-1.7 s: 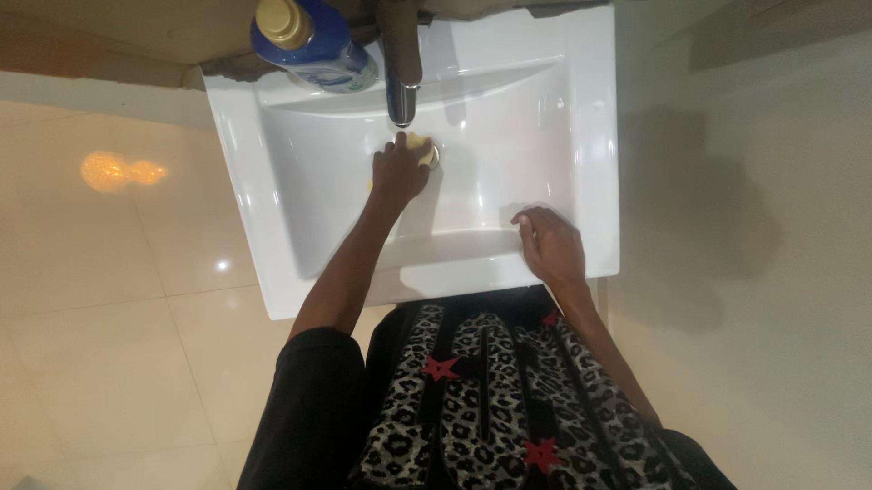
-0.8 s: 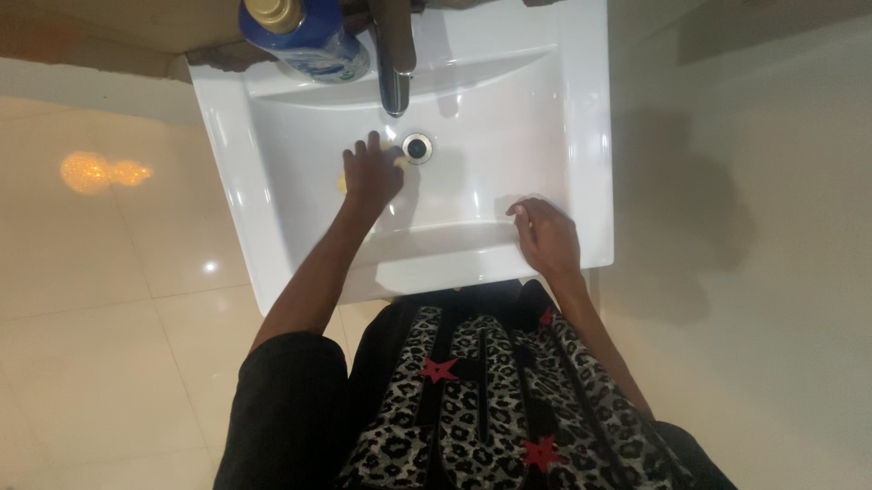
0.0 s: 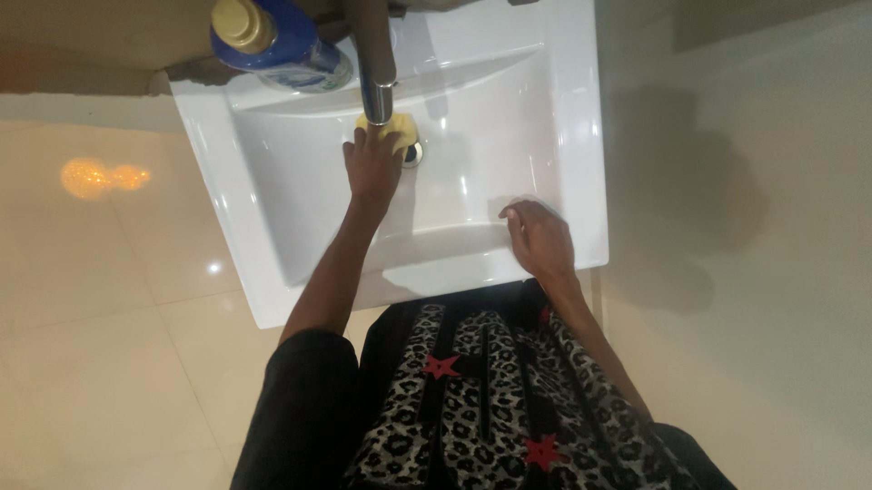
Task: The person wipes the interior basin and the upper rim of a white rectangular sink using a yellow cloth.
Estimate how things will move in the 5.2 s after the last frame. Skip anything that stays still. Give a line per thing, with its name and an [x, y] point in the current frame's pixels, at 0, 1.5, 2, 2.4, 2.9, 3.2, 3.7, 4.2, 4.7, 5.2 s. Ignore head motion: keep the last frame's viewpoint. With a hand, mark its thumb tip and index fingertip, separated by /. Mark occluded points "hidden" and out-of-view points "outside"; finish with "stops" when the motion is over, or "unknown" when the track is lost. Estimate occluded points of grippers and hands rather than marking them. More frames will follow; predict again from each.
yellow cloth: [390, 132] [347, 135] [397, 116] [467, 96] [508, 112] [502, 203] [424, 220] [406, 210] [469, 218] [351, 235]
left hand: [400, 156]/[396, 139] [349, 153]/[333, 116] [384, 138]/[383, 108] [456, 119]/[463, 82] [494, 141]/[510, 113] [481, 213]/[498, 201] [425, 240]/[426, 221] [411, 225]/[409, 211] [467, 232]/[470, 212] [365, 260]/[366, 236]
right hand: [512, 209]/[506, 212] [509, 209]/[503, 216] [511, 208]/[506, 212] [511, 206]/[508, 214] [542, 208]/[518, 224] [563, 208]/[534, 221] [498, 220]/[493, 221] [499, 212]/[495, 215] [511, 198]/[504, 198] [511, 201]/[503, 209]

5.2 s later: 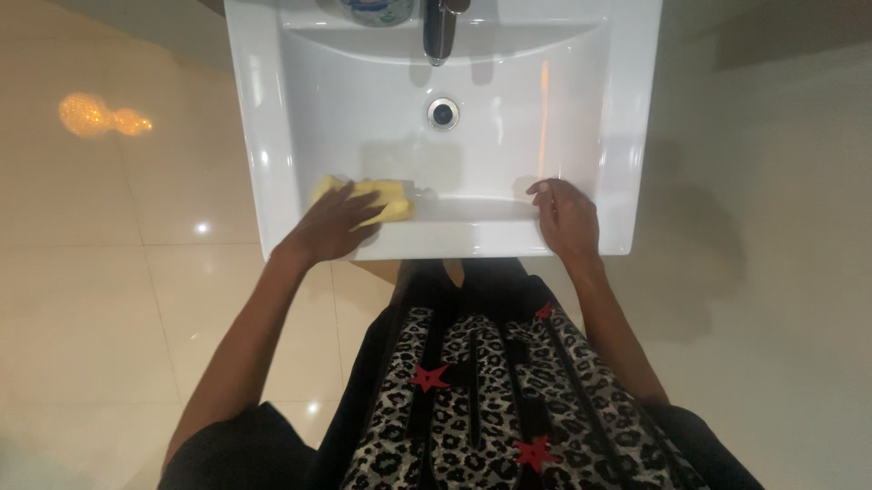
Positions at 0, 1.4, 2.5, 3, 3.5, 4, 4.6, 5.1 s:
yellow cloth: [368, 200] [519, 215] [279, 167] [282, 169] [278, 133] [267, 60] stops
left hand: [380, 228]/[383, 204] [528, 229]/[522, 211] [321, 195]/[301, 165] [318, 176]/[250, 160] [316, 137]/[248, 120] [311, 73]/[252, 31] [310, 88]/[294, 47] [303, 103]/[298, 74]

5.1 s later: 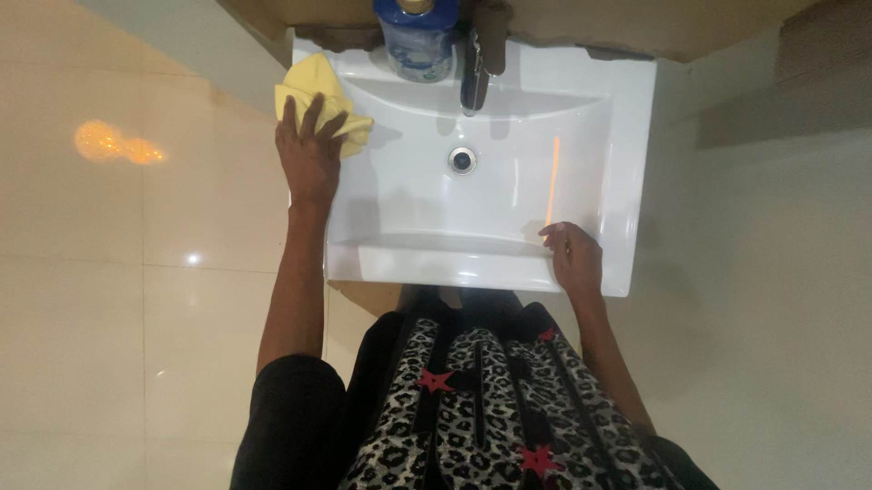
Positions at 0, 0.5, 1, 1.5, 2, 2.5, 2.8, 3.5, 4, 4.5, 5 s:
yellow cloth: [320, 105] [319, 142] [317, 135] [308, 208] [320, 256] [376, 266] [452, 262] [592, 253] [617, 241] [606, 231] [573, 257]
left hand: [343, 139]/[343, 115] [342, 176]/[338, 152] [332, 144]/[305, 113] [311, 214]/[293, 195] [333, 265]/[308, 247] [395, 278]/[383, 255] [463, 278]/[463, 250] [594, 278]/[610, 267] [619, 266]/[629, 257] [615, 253]/[622, 225] [574, 277]/[567, 246]
right hand: [561, 223]/[545, 234] [561, 223]/[543, 234] [558, 226]/[541, 235] [559, 223]/[544, 234] [560, 224]/[543, 236] [559, 226]/[544, 235] [598, 230]/[570, 236] [635, 261]/[610, 245] [627, 261]/[600, 250] [641, 259]/[622, 250] [621, 240]/[633, 223]

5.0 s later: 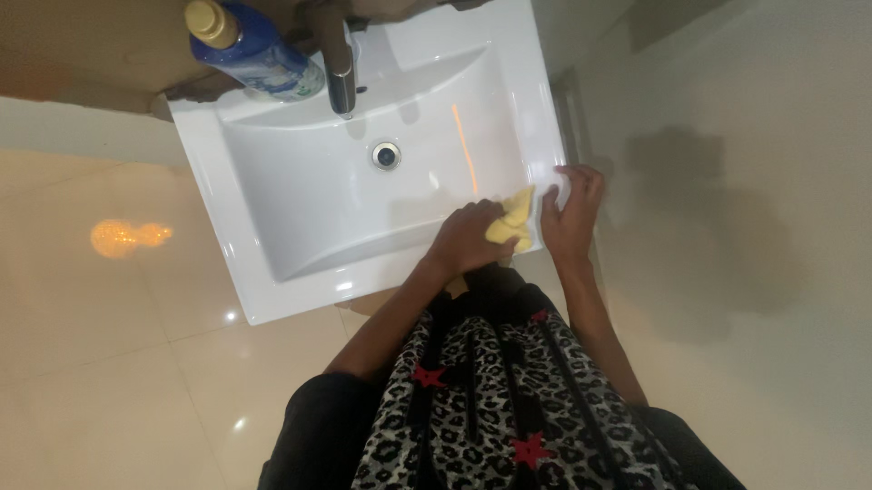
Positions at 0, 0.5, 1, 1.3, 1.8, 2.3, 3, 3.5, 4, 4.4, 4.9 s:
yellow cloth: [510, 222] [425, 244] [353, 256] [345, 238] [436, 225] [477, 220] [299, 177] [299, 154] [296, 128] [330, 116] [425, 101]
left hand: [514, 243]/[502, 213] [431, 263]/[418, 236] [358, 271]/[346, 257] [348, 248]/[339, 235] [437, 231]/[437, 217] [477, 227]/[473, 216] [335, 204]/[300, 163] [316, 167]/[268, 136] [303, 145]/[289, 125] [359, 129]/[344, 114] [428, 106]/[412, 95]

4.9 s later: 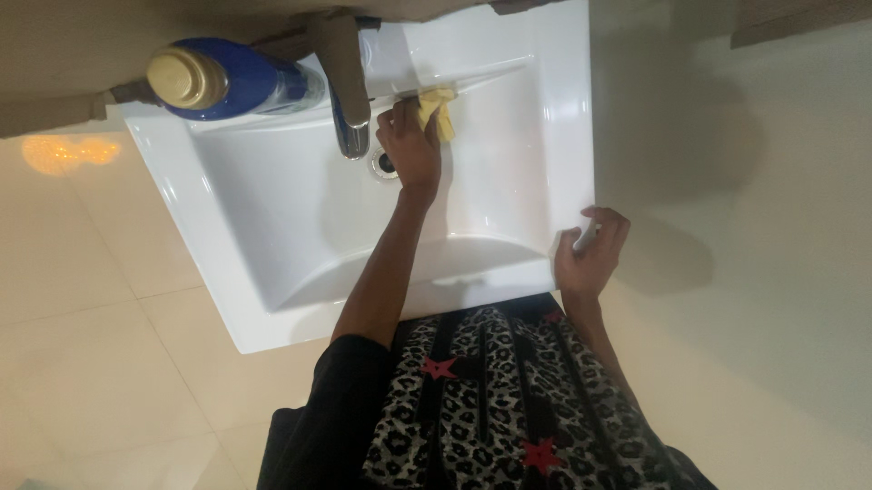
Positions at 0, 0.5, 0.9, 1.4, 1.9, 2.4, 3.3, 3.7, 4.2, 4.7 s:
yellow cloth: [433, 109] [477, 104] [508, 97] [439, 108] [334, 130] [280, 137] [293, 150] [334, 174] [342, 165] [322, 156]
left hand: [436, 115]/[419, 101] [481, 107]/[460, 96] [512, 121]/[495, 85] [442, 125]/[457, 97] [352, 144]/[355, 121] [299, 150]/[300, 127] [304, 176]/[320, 143] [337, 204]/[351, 167] [332, 194]/[327, 153] [326, 194]/[339, 140]

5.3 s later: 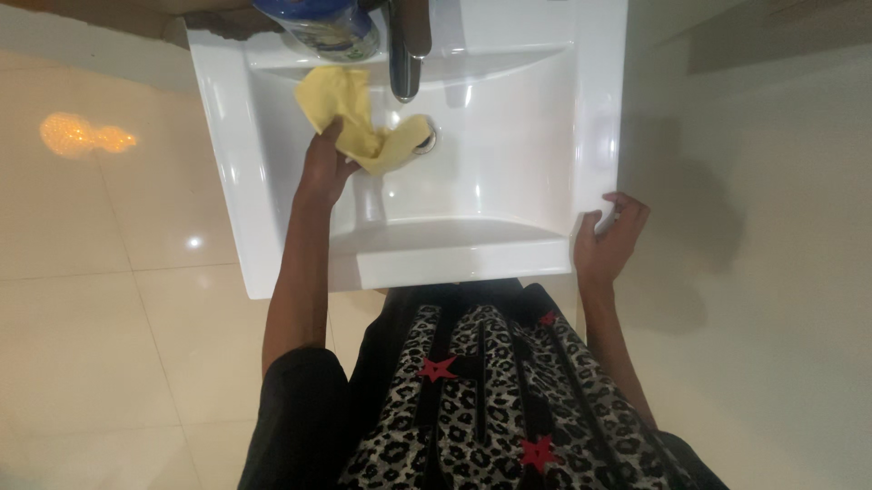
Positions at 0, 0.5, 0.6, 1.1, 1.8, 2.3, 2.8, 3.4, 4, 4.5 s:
yellow cloth: [354, 125] [316, 156] [335, 160] [359, 186] [368, 183] [337, 107] [349, 114] [420, 114] [402, 142] [378, 124]
left hand: [336, 120]/[345, 113] [292, 148]/[274, 128] [320, 172]/[300, 126] [390, 205]/[378, 170] [354, 192]/[334, 179] [355, 146]/[335, 109] [372, 134]/[356, 120] [424, 142]/[421, 117] [390, 175]/[404, 154] [382, 151]/[384, 139]
right hand: [598, 214]/[609, 197] [599, 215]/[610, 197] [600, 215]/[610, 198] [601, 215]/[613, 199] [599, 214]/[614, 201] [584, 204]/[600, 176] [567, 202]/[581, 162] [566, 194]/[582, 153] [569, 198]/[583, 159] [570, 195]/[566, 181]

